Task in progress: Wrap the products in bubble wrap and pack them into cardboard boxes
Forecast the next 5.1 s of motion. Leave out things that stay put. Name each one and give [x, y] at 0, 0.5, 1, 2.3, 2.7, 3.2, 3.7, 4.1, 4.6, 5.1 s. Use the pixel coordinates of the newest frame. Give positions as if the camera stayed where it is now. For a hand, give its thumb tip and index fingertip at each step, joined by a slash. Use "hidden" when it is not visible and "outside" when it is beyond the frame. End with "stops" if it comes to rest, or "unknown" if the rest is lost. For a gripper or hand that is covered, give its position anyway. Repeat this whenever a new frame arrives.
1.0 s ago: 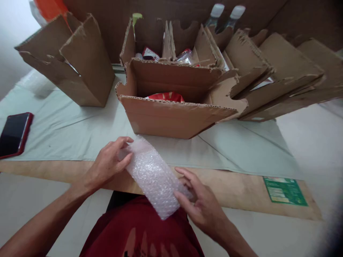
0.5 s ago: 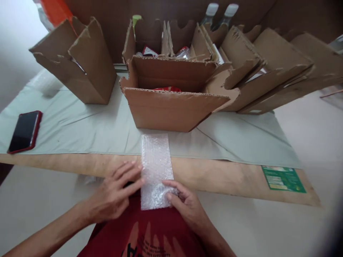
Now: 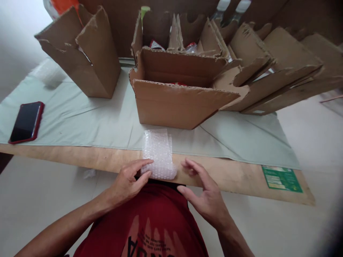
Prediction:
small bubble wrap sheet: [159, 156] [160, 155] [163, 158] [162, 156] [166, 166] [242, 126] [209, 100] [203, 93] [207, 86] [220, 101]
cardboard box with red snack bags: [180, 91] [180, 91] [180, 91] [180, 91] [180, 91] [180, 91] [185, 90] [182, 88] [187, 83] [197, 99]
left hand: [147, 170]/[152, 162] [147, 176]/[153, 176] [148, 164]/[151, 164] [152, 153]/[151, 141] [154, 167]/[160, 142] [152, 104]/[160, 73] [155, 103]/[163, 102] [155, 104]/[163, 104] [143, 113]/[126, 75] [163, 131]/[149, 104]
right hand: [179, 182]/[184, 160] [173, 164]/[170, 153] [164, 179]/[158, 165] [165, 157]/[167, 151] [173, 174]/[170, 158] [245, 135]/[242, 125] [190, 89]/[194, 90] [202, 86]/[195, 87] [254, 97]/[246, 89] [210, 131]/[216, 126]

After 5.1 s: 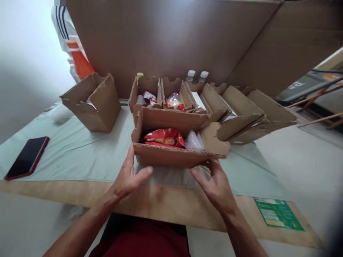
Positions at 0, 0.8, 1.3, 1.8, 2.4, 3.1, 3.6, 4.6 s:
small bubble wrap sheet: [194, 141] [191, 144] [148, 139] [117, 123] [118, 107] [124, 91] stops
cardboard box with red snack bags: [177, 140] [170, 143] [122, 154] [97, 146] [107, 121] [117, 103] stops
cardboard box with tissue packs: [94, 103] [94, 103] [94, 103] [94, 103] [94, 103] [94, 103] [88, 100] [101, 153]
left hand: [150, 167]/[140, 141] [144, 172]/[129, 140] [109, 191]/[90, 170] unknown
right hand: [190, 167]/[196, 160] [187, 174]/[197, 166] [149, 162]/[154, 151] [125, 135]/[129, 119] [130, 133]/[129, 126] [134, 132]/[130, 135] [90, 111]/[85, 97] [146, 142]/[142, 130]

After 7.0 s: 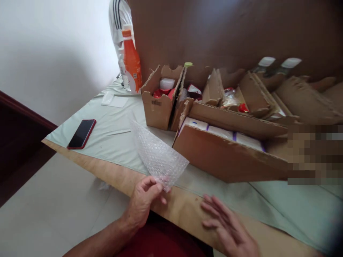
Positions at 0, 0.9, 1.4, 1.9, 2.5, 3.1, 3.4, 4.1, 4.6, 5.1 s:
cardboard box with tissue packs: [230, 144] [230, 144] [230, 144] [221, 137] stops
long bubble wrap sheet: [158, 155] [213, 214] [204, 196] [207, 194] [207, 194] [199, 191] [205, 193] [205, 194] [183, 190] [178, 185]
left hand: [166, 183]/[163, 190] [161, 179]/[157, 173] [163, 164]/[156, 143] [182, 151]/[176, 148] [180, 152]/[175, 146] [176, 193]/[179, 173] [172, 192]/[176, 173] [176, 215]/[185, 208] [184, 189]/[184, 176] [162, 176]/[163, 156]

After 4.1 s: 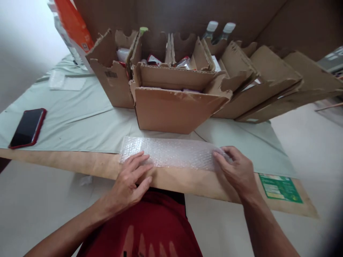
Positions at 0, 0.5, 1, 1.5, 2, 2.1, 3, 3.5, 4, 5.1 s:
long bubble wrap sheet: [171, 153] [151, 153] [149, 152] [152, 151] [153, 153] [154, 153] [153, 154] [155, 154] [159, 156] [177, 90]
left hand: [147, 175]/[154, 167] [151, 151]/[153, 143] [134, 149]/[133, 131] [141, 155]/[151, 146] [143, 158]/[149, 149] [143, 158]/[149, 149] [143, 147]/[148, 132] [137, 150]/[136, 144] [138, 158]/[144, 155] [160, 89]/[147, 90]
right hand: [215, 153]/[216, 153] [167, 152]/[163, 136] [159, 155]/[154, 151] [157, 154]/[152, 151] [153, 164]/[156, 142] [157, 163]/[161, 141] [170, 154]/[175, 142] [175, 150]/[179, 149] [177, 161]/[174, 155] [205, 78]/[201, 77]

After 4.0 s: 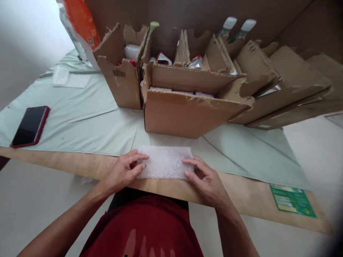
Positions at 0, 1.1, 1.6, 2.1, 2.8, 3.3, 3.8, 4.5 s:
cardboard box with tissue packs: [189, 101] [189, 101] [189, 101] [189, 101] [181, 109] [164, 134] [81, 137] [66, 86]
long bubble wrap sheet: [165, 162] [188, 94] [194, 94] [188, 94] [179, 98] [157, 132] [75, 136] [56, 75]
left hand: [144, 165]/[150, 161] [171, 92]/[158, 94] [189, 85]/[164, 95] [133, 115]/[127, 94] [143, 140]/[126, 117] [133, 157]/[104, 132] [97, 183]/[36, 176] [94, 116]/[31, 101]
right hand: [185, 169]/[182, 162] [222, 82]/[217, 80] [232, 69]/[226, 72] [248, 126]/[250, 115] [202, 143]/[205, 129] [186, 154]/[187, 143] [119, 120]/[120, 101] [113, 127]/[109, 116]

